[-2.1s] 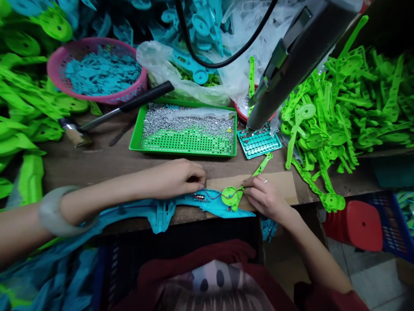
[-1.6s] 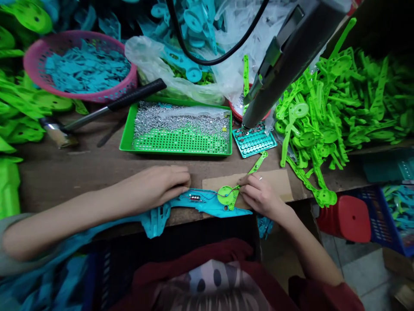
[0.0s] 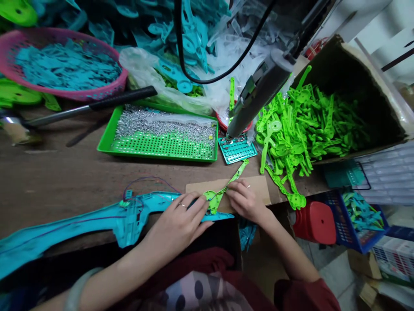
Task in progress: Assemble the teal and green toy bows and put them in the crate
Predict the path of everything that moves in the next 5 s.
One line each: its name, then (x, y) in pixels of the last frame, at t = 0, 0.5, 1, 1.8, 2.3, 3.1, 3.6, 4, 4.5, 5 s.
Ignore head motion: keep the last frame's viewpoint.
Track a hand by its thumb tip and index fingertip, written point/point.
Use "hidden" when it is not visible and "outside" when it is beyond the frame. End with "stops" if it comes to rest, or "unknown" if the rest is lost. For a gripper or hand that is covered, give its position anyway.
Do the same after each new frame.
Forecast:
teal toy bow body: (131, 218) (132, 211) (133, 205) (136, 212) stops
green bow limb half with wiring: (225, 187) (225, 187) (225, 187) (227, 188) (220, 195) (221, 190) (224, 187) (223, 188) (220, 191) (226, 187)
translucent plastic blade insert: hidden hidden hidden (244, 188) (261, 184) (253, 181) (244, 181) (244, 176) (227, 188) (259, 187)
right hand: (231, 197)/(224, 195) (266, 62)/(264, 68) unknown

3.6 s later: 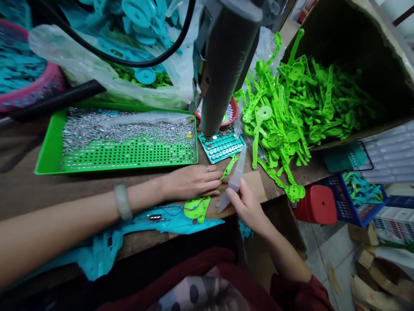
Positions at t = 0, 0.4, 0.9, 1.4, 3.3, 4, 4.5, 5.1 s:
green bow limb half with wiring: (213, 190) (211, 192) (209, 196) (212, 193) (217, 196) (223, 175) stops
translucent plastic blade insert: (234, 181) (234, 176) (217, 192) (251, 188) (223, 197) (230, 175) stops
green bow limb cover with disc: (282, 184) (282, 184) (282, 184) (282, 184) (274, 172) (288, 217) (221, 224) (211, 194)
left hand: (220, 194)/(215, 189) (220, 194)/(213, 190) (217, 190)/(214, 191) (207, 225)/(214, 194) (201, 225)/(215, 211) (257, 254)/(259, 235) (189, 265)/(194, 269) (179, 227)/(185, 206)
right hand: (228, 190)/(225, 182) (231, 188)/(231, 189) (229, 197)/(230, 196) (249, 188)/(246, 192) (284, 184)/(283, 182) (288, 238)/(257, 238) (201, 287)/(197, 249) (196, 229)/(200, 200)

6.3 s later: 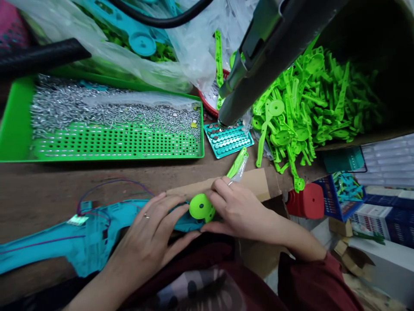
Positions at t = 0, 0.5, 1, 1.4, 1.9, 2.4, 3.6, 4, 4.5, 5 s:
translucent plastic blade insert: (240, 172) (240, 172) (231, 194) (230, 207) (233, 209) (232, 212) (240, 198) (229, 198) stops
green bow limb cover with disc: (220, 190) (221, 190) (224, 191) (227, 201) (231, 202) (232, 204) (230, 194) (215, 202) (215, 202) (217, 195)
gray electric screwdriver: (278, 48) (278, 48) (278, 48) (278, 48) (278, 48) (278, 48) (278, 48) (268, 60) (226, 94) (224, 93)
left hand: (192, 225)/(191, 207) (196, 229)/(203, 214) (196, 228)/(213, 214) (186, 247)/(206, 234) (187, 248)/(203, 240) (189, 244)/(204, 239) (218, 212)/(213, 208) (170, 148)/(169, 142) (118, 110)/(124, 109) (209, 237)/(219, 218)
right hand: (197, 230)/(207, 199) (206, 228)/(205, 198) (229, 224)/(226, 203) (250, 165)/(247, 165) (253, 176)/(246, 179) (225, 209)/(221, 205) (229, 210)/(236, 213) (206, 102)/(200, 61) (136, 97)/(161, 86) (149, 98)/(169, 94)

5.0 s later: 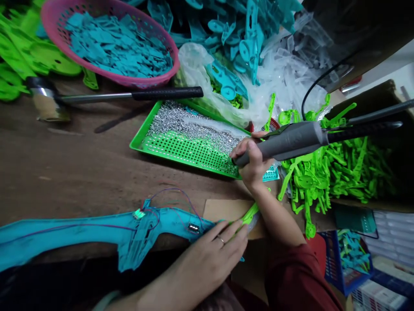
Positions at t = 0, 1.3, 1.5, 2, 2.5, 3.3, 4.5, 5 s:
gray electric screwdriver: (283, 143) (375, 213) (408, 263) hidden (367, 231) (330, 192) (290, 153) (358, 223)
left hand: (237, 255)/(248, 239) (250, 241)/(256, 221) (265, 227)/(270, 214) (248, 228)/(252, 231) (249, 235)/(257, 226) (236, 247)/(251, 225) (234, 241)/(244, 226) (231, 242)/(243, 228)
right hand: (251, 141)/(254, 138) (345, 202)/(347, 188) outside outside unknown

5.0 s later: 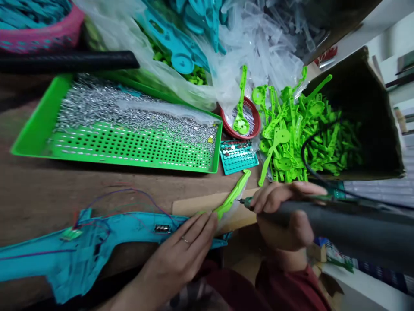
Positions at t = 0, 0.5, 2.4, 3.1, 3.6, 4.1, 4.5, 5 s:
teal toy bow body: (81, 252) (81, 252) (81, 252) (101, 243) (84, 273) (109, 252) (109, 254) (113, 250)
green bow limb cover with disc: (226, 206) (226, 205) (228, 204) (234, 213) stops
gray electric screwdriver: (336, 225) (307, 228) hidden (334, 245) (350, 48) stops
left hand: (207, 244)/(219, 225) (207, 244)/(219, 226) (197, 238)/(211, 219) (70, 259)/(97, 230) outside/(76, 278) (84, 255)/(87, 231) (71, 281)/(88, 267) (96, 248)/(97, 239)
right hand: (299, 209)/(306, 188) (258, 227)/(263, 199) unknown

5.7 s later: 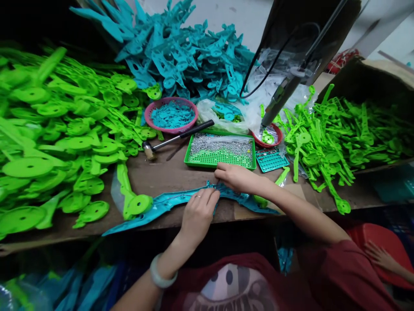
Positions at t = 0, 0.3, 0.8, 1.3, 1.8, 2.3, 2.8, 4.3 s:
left hand: (214, 198)/(220, 194) (217, 204)/(219, 198) (219, 207)/(218, 196) (216, 206)/(217, 196) (213, 207)/(216, 199) (215, 204)/(217, 196) (214, 205)/(218, 194) (216, 208)/(219, 197)
right hand: (221, 179)/(219, 183) (225, 184)/(220, 188) (218, 184)/(218, 187) (221, 189)/(220, 194) (222, 196)/(219, 199) (220, 187)/(217, 190) (215, 186)/(217, 189) (230, 194)/(228, 195)

